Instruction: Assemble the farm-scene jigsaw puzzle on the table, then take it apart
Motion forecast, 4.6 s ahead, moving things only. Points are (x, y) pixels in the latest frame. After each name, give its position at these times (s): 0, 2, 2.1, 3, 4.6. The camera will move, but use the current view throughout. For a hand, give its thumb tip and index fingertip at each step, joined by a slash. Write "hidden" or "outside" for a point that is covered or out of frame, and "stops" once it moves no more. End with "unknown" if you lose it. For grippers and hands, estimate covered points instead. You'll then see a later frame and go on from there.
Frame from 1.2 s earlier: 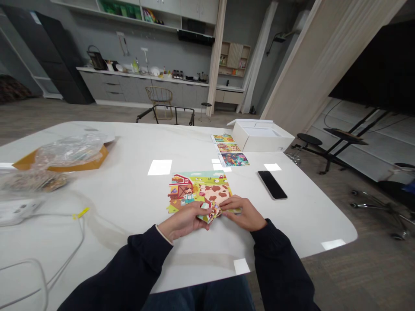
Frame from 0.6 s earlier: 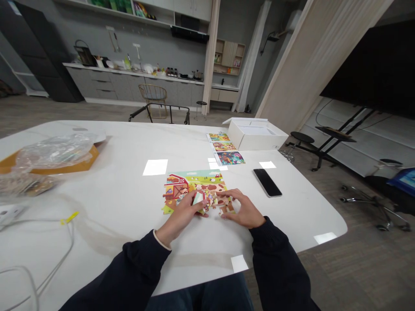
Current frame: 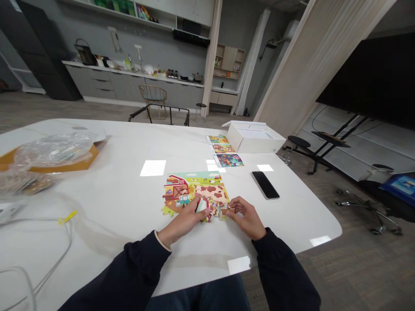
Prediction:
bunch of jigsaw pieces: (206, 207) hidden (197, 194) (197, 195) (193, 192)
right hand: (225, 213)/(229, 207) (218, 181)/(217, 178) (220, 184)/(225, 182) (212, 186)/(214, 185) (212, 176)/(215, 171)

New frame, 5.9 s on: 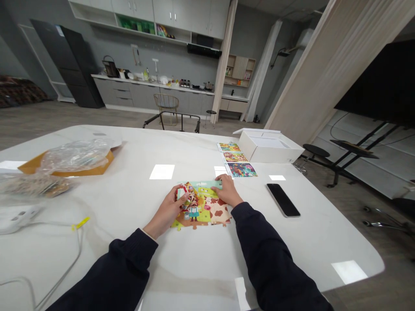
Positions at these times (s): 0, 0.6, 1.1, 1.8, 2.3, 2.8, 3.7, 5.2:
right hand: (213, 187)/(215, 181) (206, 183)/(209, 182) (201, 188)/(203, 183) (205, 186)/(203, 179) (204, 185)/(202, 179) (202, 186)/(203, 187) (199, 180)/(196, 177) (208, 198)/(205, 194)

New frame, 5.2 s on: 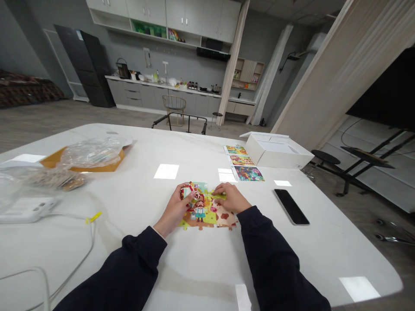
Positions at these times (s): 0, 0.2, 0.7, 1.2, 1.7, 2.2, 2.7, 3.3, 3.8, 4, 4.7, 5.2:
bunch of jigsaw pieces: (189, 193) (189, 193) (180, 187) (179, 188) (184, 187) (164, 180) (175, 184) (165, 180) (164, 177) stops
left hand: (196, 191)/(191, 184) (196, 191)/(191, 184) (185, 183)/(180, 180) (184, 184)/(179, 180) (188, 185)/(184, 181) (166, 177)/(164, 175) (179, 181)/(177, 177) (172, 176)/(164, 175) (168, 173)/(160, 178) (164, 170)/(157, 172) (170, 181)/(165, 167) (169, 178)/(166, 168)
right hand: (215, 200)/(211, 196) (215, 199)/(211, 196) (209, 187)/(205, 181) (201, 190)/(202, 183) (200, 176)/(201, 175) (188, 191)/(189, 184) (193, 178)/(192, 176) (218, 179)/(215, 173) (237, 191)/(234, 189) (237, 191)/(235, 189) (234, 192)/(231, 190) (234, 192)/(231, 190)

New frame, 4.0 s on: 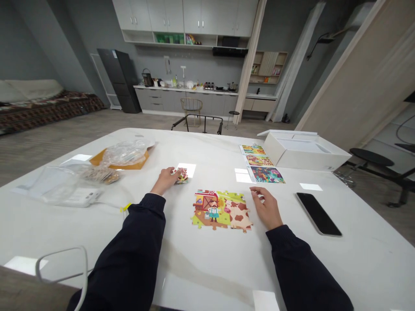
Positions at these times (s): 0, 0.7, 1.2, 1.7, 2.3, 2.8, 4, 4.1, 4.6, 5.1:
farm-scene jigsaw puzzle pieces: (220, 211) (220, 211) (220, 211) (220, 211) (220, 211) (220, 211) (217, 193) (218, 193) (219, 198) (220, 198)
left hand: (182, 169)/(175, 171) (187, 179)/(182, 166) (186, 177)/(183, 167) (184, 174)/(181, 165) (200, 200)/(206, 190) (203, 195)/(206, 192) (222, 197)/(222, 194) (223, 197)/(224, 191) (225, 201)/(226, 198) (225, 200)/(225, 199)
right hand: (253, 192)/(250, 190) (250, 193)/(247, 191) (249, 193)/(247, 191) (248, 193)/(247, 191) (217, 199)/(215, 184) (211, 200)/(212, 190) (230, 199)/(230, 192) (231, 200)/(231, 189) (239, 196)/(238, 187) (241, 188)/(243, 183)

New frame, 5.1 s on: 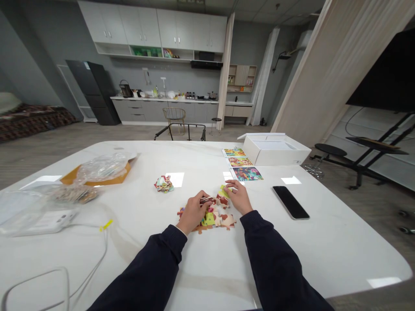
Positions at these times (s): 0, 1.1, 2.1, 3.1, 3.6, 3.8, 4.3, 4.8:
farm-scene jigsaw puzzle pieces: (207, 201) (193, 193) (199, 199) (192, 194) (197, 202) (198, 200) (187, 197) (196, 202)
left hand: (210, 202)/(210, 201) (200, 195)/(197, 188) (203, 203)/(205, 197) (201, 193)/(197, 188) (204, 200)/(203, 199) (202, 199)/(199, 197) (190, 196)/(190, 188) (200, 203)/(198, 198)
right hand: (224, 188)/(226, 184) (210, 221)/(210, 203) (219, 210)/(219, 193) (219, 223)/(216, 198) (221, 213)/(225, 205) (209, 196)/(209, 192) (205, 223)/(207, 207) (208, 197)/(209, 192)

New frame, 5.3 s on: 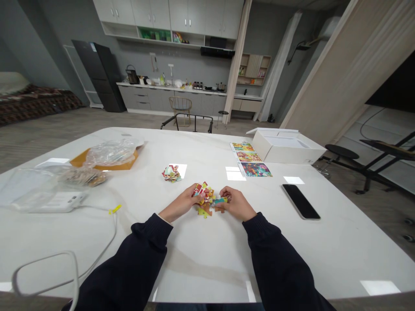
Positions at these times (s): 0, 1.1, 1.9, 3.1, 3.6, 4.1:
farm-scene jigsaw puzzle pieces: (204, 194) (202, 190) (209, 192) (225, 189) (219, 190) (232, 186)
left hand: (208, 194)/(206, 193) (204, 189)/(201, 187) (211, 190)/(210, 186) (216, 202)/(226, 184) (216, 200)/(228, 191) (226, 191)/(237, 184)
right hand: (215, 206)/(220, 198) (209, 201)/(211, 189) (218, 185)/(214, 188) (217, 192)/(225, 183) (214, 196)/(224, 180) (238, 181)/(241, 174)

